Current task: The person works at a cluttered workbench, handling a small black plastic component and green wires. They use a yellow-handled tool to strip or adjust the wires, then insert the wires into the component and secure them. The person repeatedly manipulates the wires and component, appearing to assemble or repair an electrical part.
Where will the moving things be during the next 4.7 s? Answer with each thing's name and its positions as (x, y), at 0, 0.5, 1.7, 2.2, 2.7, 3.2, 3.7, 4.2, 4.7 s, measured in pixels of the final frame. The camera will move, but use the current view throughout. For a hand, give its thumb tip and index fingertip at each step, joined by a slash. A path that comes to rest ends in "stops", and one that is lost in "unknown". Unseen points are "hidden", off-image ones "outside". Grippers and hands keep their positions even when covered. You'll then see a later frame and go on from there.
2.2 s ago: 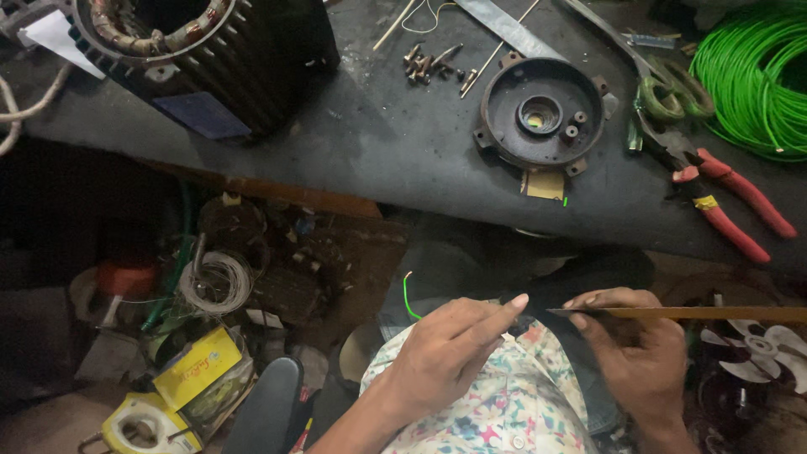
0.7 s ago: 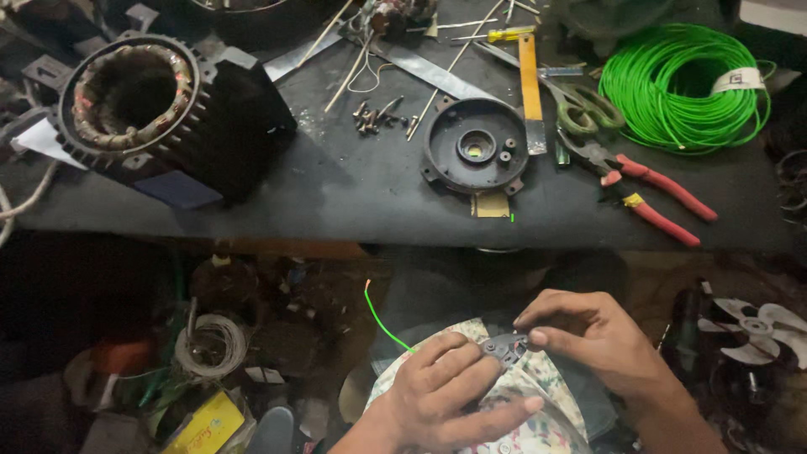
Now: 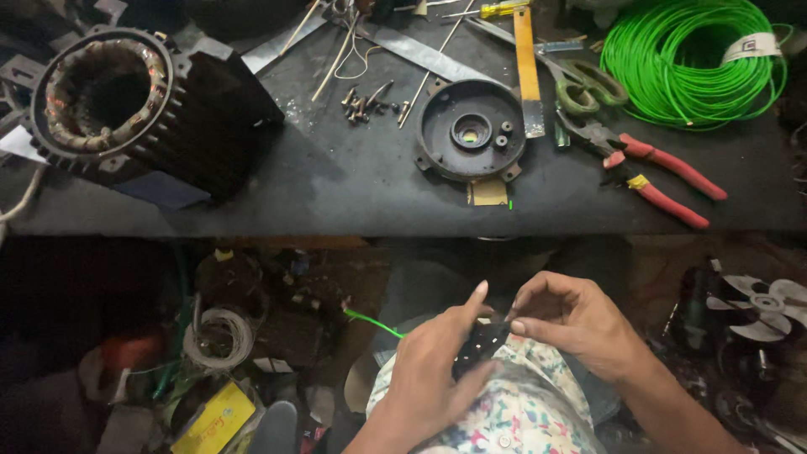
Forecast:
black plastic plate with green wires: (483, 343) (493, 325) (504, 345) (505, 344) (502, 330) (493, 331) stops
left hand: (499, 366)/(486, 286) (479, 340)/(480, 288) (483, 359)/(482, 352) (482, 360)/(486, 350) (484, 341)/(487, 321) (478, 325)/(467, 250) (477, 315)/(458, 245) stops
right hand: (519, 327)/(518, 310) (522, 338)/(519, 312) (519, 358)/(547, 340) (523, 357)/(548, 330) (517, 343)/(544, 332) (513, 303)/(524, 291) (506, 295)/(505, 278) stops

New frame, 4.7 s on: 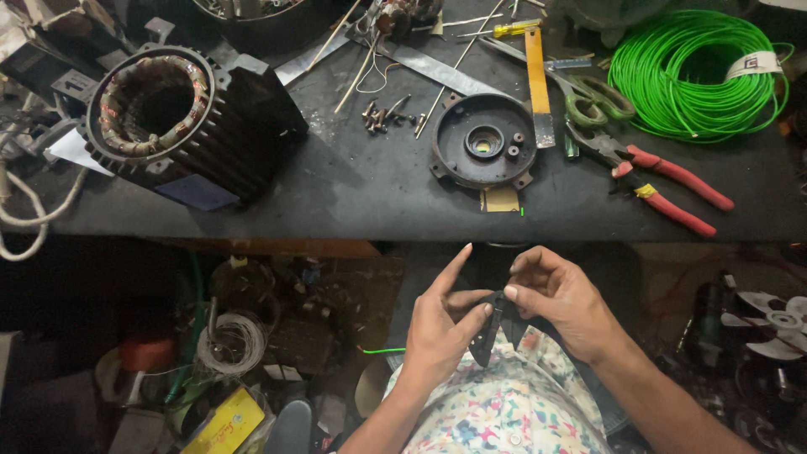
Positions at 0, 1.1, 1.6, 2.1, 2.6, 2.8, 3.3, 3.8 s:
black plastic plate with green wires: (497, 325) (473, 320) (471, 322) (469, 326) (466, 310) (458, 302) (470, 307) (460, 287)
left hand: (487, 310)/(467, 246) (470, 299)/(470, 251) (473, 307)/(472, 254) (474, 311)/(470, 254) (463, 297)/(451, 245) (455, 280)/(431, 229) (457, 283)/(437, 236) (460, 286)/(435, 234)
right hand: (509, 291)/(513, 275) (496, 302)/(482, 279) (496, 309)/(486, 287) (494, 311)/(483, 289) (497, 294)/(489, 264) (492, 305)/(487, 274) (483, 318)/(479, 289) (488, 314)/(487, 279)

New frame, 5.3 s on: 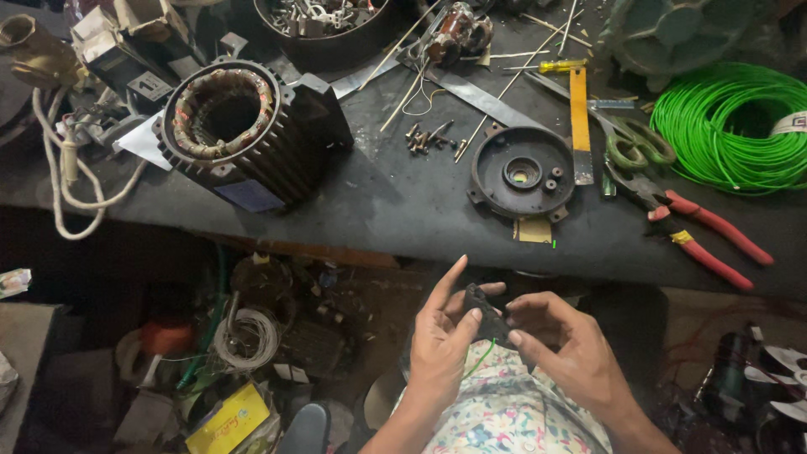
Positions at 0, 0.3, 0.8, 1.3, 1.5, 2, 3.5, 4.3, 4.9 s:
black plastic plate with green wires: (489, 315) (498, 322) (500, 325) (499, 321) (500, 321) (499, 320) (512, 266) (537, 192) (494, 209)
round black motor end cover: (522, 173) (522, 173) (522, 173) (522, 173) (522, 173) (522, 173) (522, 173) (504, 194) (490, 197)
left hand: (479, 310)/(465, 258) (488, 318)/(475, 261) (487, 317)/(473, 260) (488, 318)/(473, 260) (489, 320)/(472, 260) (490, 321)/(471, 260) (493, 262)/(473, 203) (474, 245)/(474, 167) (478, 233)/(447, 166)
right hand: (515, 339)/(512, 311) (506, 322)/(504, 304) (504, 321)/(505, 308) (507, 318)/(512, 308) (506, 318)/(513, 305) (507, 320)/(514, 307) (533, 299)/(535, 268) (572, 187)/(562, 166) (526, 202)/(517, 188)

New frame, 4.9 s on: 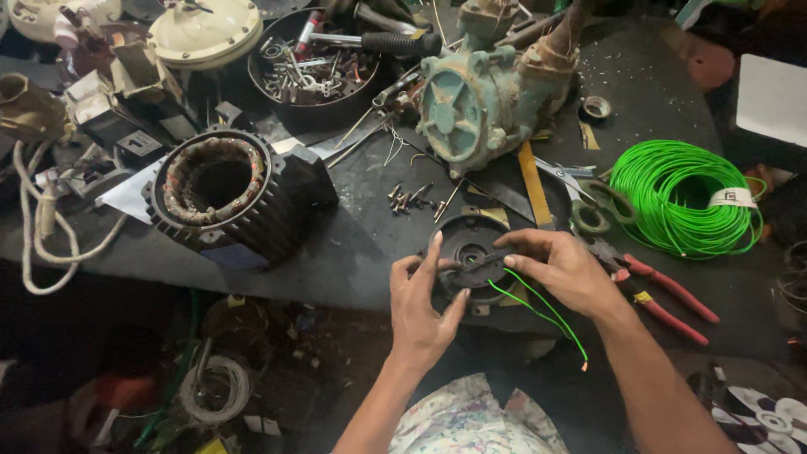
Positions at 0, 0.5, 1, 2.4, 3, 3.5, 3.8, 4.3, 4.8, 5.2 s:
black plastic plate with green wires: (478, 271) (474, 269) (506, 245) (503, 256) (493, 267) (491, 270) (494, 256) (497, 248) (481, 269) (482, 264)
left hand: (464, 295)/(434, 234) (461, 289)/(436, 234) (465, 289)/(424, 225) (447, 266)/(477, 238) (446, 252)/(466, 240) (453, 275)/(469, 227) (448, 270)/(473, 216) (489, 323)/(499, 265) (482, 307)/(451, 241) (485, 298)/(439, 234)
right hand: (507, 263)/(497, 248) (505, 263)/(499, 242) (529, 248)/(524, 231) (542, 254)/(543, 226) (518, 271)/(504, 242) (517, 266)/(503, 240) (521, 256)/(506, 229) (488, 231)/(471, 223) (468, 262)/(453, 252) (493, 253)/(482, 242)

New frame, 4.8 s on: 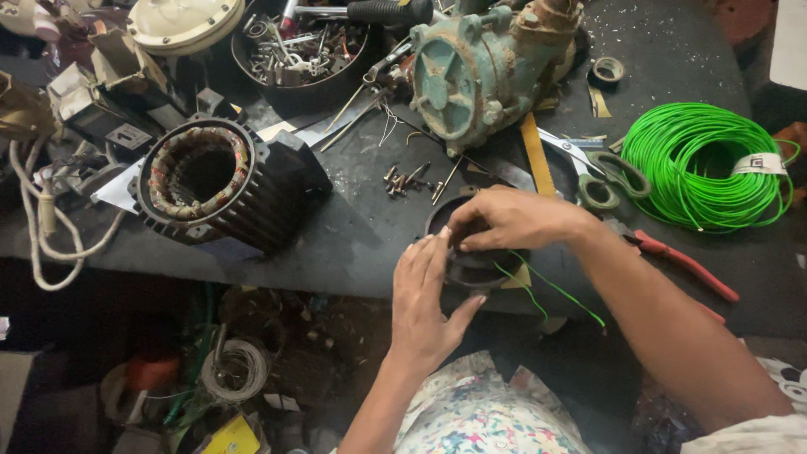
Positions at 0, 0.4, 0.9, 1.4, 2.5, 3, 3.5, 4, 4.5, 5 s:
left hand: (478, 297)/(442, 230) (482, 287)/(430, 222) (478, 278)/(429, 216) (471, 267)/(438, 209) (478, 272)/(450, 222) (480, 278)/(464, 241) (473, 278)/(460, 232) stops
right hand: (464, 249)/(450, 237) (492, 239)/(480, 226) (510, 255)/(493, 225) (507, 257)/(489, 227) (505, 257)/(487, 228) (505, 260)/(484, 230) (504, 258)/(487, 232) (505, 258)/(488, 231) (510, 256)/(489, 223) (521, 250)/(504, 228)

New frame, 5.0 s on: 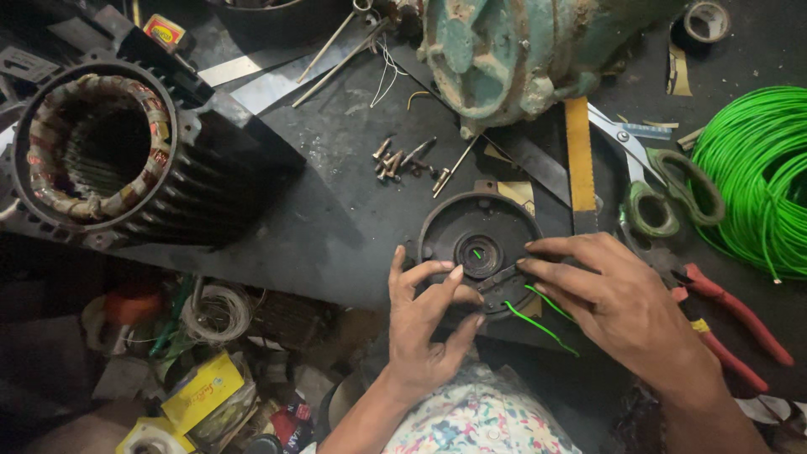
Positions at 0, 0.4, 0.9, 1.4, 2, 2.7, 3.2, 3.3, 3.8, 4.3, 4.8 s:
right hand: (543, 293)/(524, 262) (554, 286)/(522, 259) (541, 278)/(524, 260) (531, 291)/(514, 260) (526, 286)/(514, 258) (531, 287)/(513, 256) (536, 286)/(517, 263) (535, 287)/(516, 262) (532, 291)/(515, 267) (530, 293)/(514, 268) (537, 286)/(518, 263)

